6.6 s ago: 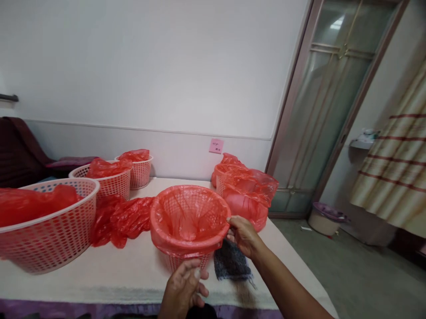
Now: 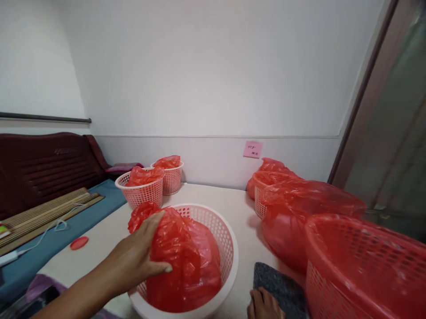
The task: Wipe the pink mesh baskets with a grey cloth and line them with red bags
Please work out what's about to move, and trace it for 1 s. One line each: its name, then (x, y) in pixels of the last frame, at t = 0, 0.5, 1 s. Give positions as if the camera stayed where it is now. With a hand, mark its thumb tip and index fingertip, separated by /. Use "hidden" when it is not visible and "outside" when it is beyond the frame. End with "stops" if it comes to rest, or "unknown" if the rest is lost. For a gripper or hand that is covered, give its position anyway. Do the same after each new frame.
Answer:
filled red plastic bag: (183, 257) (184, 242) (188, 203)
left hand: (167, 262)/(165, 210) (177, 221)/(185, 219) (174, 165)/(172, 162)

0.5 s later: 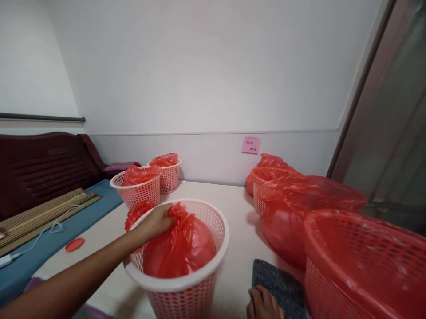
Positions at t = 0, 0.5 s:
filled red plastic bag: (178, 243) (180, 203)
left hand: (171, 221)/(180, 219) (165, 163)/(163, 160)

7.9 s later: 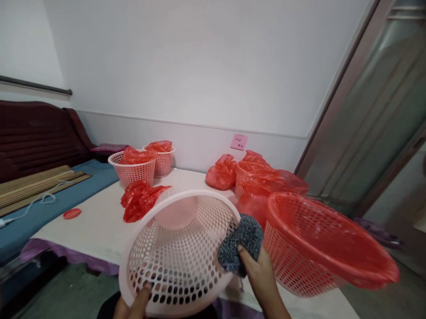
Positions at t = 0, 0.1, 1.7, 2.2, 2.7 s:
pale pink mesh basket: hidden (181, 242) (176, 236) (168, 228) hidden
grey cloth: (241, 244) (236, 257) (225, 269) (213, 281) (173, 296)
right hand: (239, 243)/(239, 232) (235, 252)/(234, 245) (219, 272)/(220, 263) (215, 289)/(210, 283) (183, 308)/(173, 297)

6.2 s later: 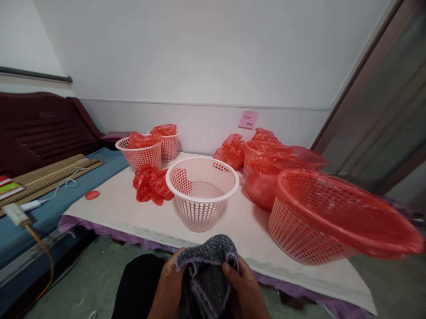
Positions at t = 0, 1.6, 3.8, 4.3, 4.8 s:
grey cloth: (208, 273) (206, 270) (198, 263) (205, 270) (217, 296)
left hand: (193, 258)/(196, 253) (179, 248)/(182, 240) (112, 231)/(125, 238) (132, 233)/(133, 233) (132, 245)/(130, 221)
right hand: (226, 259)/(219, 246) (234, 248)/(225, 242) unknown

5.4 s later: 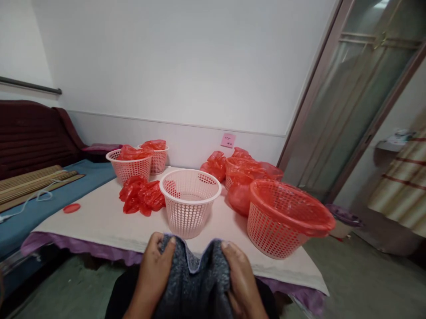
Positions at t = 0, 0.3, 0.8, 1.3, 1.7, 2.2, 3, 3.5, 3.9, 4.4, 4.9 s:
grey cloth: (195, 282) (202, 268) (202, 261) (221, 278) (211, 283) (202, 273) (200, 289) (196, 279) (203, 280) (208, 283) (205, 285)
left hand: (178, 236)/(170, 246) (205, 266)/(204, 270) (204, 284)/(206, 266) (194, 277)/(198, 274) (192, 274)/(197, 278) (182, 261)/(178, 269) (185, 267)/(195, 274) (172, 261)/(176, 263) (182, 265)/(184, 275) (193, 281)/(194, 287) (194, 283)/(188, 289)
right hand: (222, 240)/(220, 248) (206, 254)/(203, 261) (207, 261)/(202, 260) (232, 256)/(228, 254) (230, 258)/(228, 256) (227, 254)/(227, 251) (212, 274)/(212, 257) (218, 268)/(215, 260) (223, 263)/(218, 262) (221, 264)/(219, 264) (218, 268)/(215, 267)

